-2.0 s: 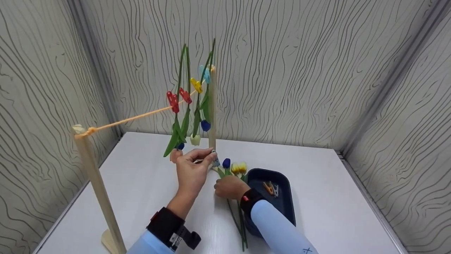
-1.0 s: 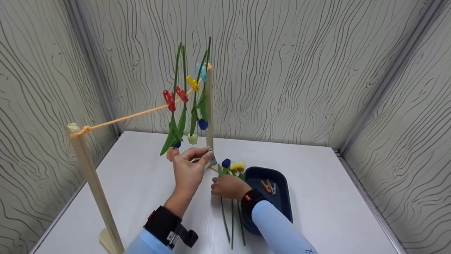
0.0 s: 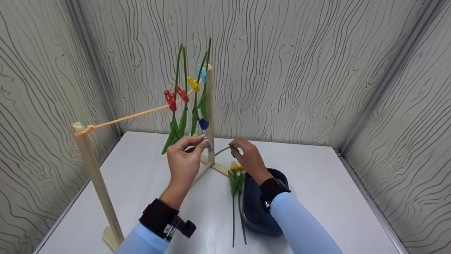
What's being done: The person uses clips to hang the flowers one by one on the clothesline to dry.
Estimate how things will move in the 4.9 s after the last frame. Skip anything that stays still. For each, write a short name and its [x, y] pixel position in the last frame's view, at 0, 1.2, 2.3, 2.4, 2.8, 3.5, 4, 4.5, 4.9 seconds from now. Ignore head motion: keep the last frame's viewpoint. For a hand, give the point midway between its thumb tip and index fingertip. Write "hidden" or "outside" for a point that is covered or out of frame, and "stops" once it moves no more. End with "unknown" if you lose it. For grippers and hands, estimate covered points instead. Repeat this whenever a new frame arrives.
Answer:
blue tulip: [233, 147] [172, 114] [163, 120] [162, 120] [164, 120] [161, 120] stops
pale blue clip: [208, 145] [158, 95] [156, 100] [156, 100] [156, 103] [157, 109] stops
left hand: [212, 144] [158, 90] [162, 108] [162, 109] [160, 102] [216, 150] [224, 188] [225, 189] [231, 186]
right hand: [235, 153] [179, 122] [170, 125] [170, 125] [172, 127] [216, 146] [267, 186] [263, 192] [259, 196]

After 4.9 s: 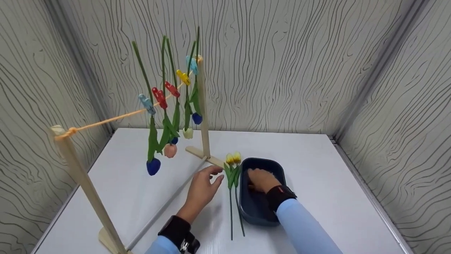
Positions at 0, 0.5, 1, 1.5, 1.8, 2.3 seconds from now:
orange clip: hidden [247, 163] [225, 151] [220, 149] [218, 151] hidden
left hand: [228, 179] [225, 166] [231, 155] [227, 154] [225, 156] unknown
right hand: [256, 187] [251, 171] [230, 162] [228, 162] [225, 163] unknown

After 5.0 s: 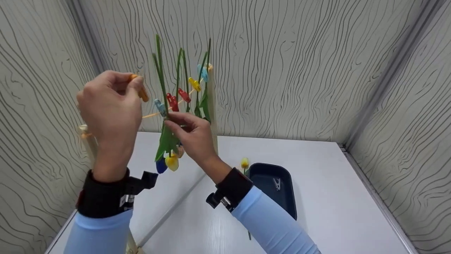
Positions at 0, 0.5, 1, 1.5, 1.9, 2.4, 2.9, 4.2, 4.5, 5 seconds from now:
orange clip: [140, 90] [145, 100] [151, 108] [150, 109] [146, 106] [147, 113] stops
yellow tulip: [167, 116] [152, 123] [152, 125] [153, 127] [154, 131] [155, 118] [153, 126] stops
gray clip: [277, 183] [277, 183] [277, 183] [277, 183] [277, 183] [277, 183] hidden hidden [255, 186] [255, 178]
left hand: [143, 83] [147, 96] [150, 106] [151, 108] [151, 106] [196, 130] [232, 181] [238, 196] [237, 195] [232, 192]
right hand: [173, 127] [159, 135] [157, 136] [157, 135] [157, 136] [183, 145] [256, 169] unknown

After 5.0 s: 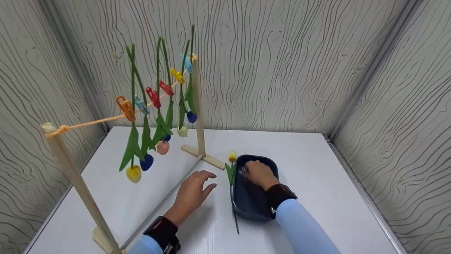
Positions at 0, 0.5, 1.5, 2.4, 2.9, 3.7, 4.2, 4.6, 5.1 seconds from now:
gray clip: [243, 171] [233, 156] [217, 155] [204, 149] [202, 148] [198, 145] [190, 127] [166, 103] [94, 83]
yellow tulip: [231, 188] [231, 188] [231, 188] [228, 180] [229, 183] [214, 169] [216, 135] [197, 118] [143, 123]
left hand: [221, 188] [221, 177] [223, 157] [212, 150] [213, 148] [208, 144] [201, 129] [175, 107] [107, 81]
right hand: [252, 180] [240, 164] [223, 163] [234, 182] [233, 182] [224, 173] [224, 146] [208, 135] [160, 144]

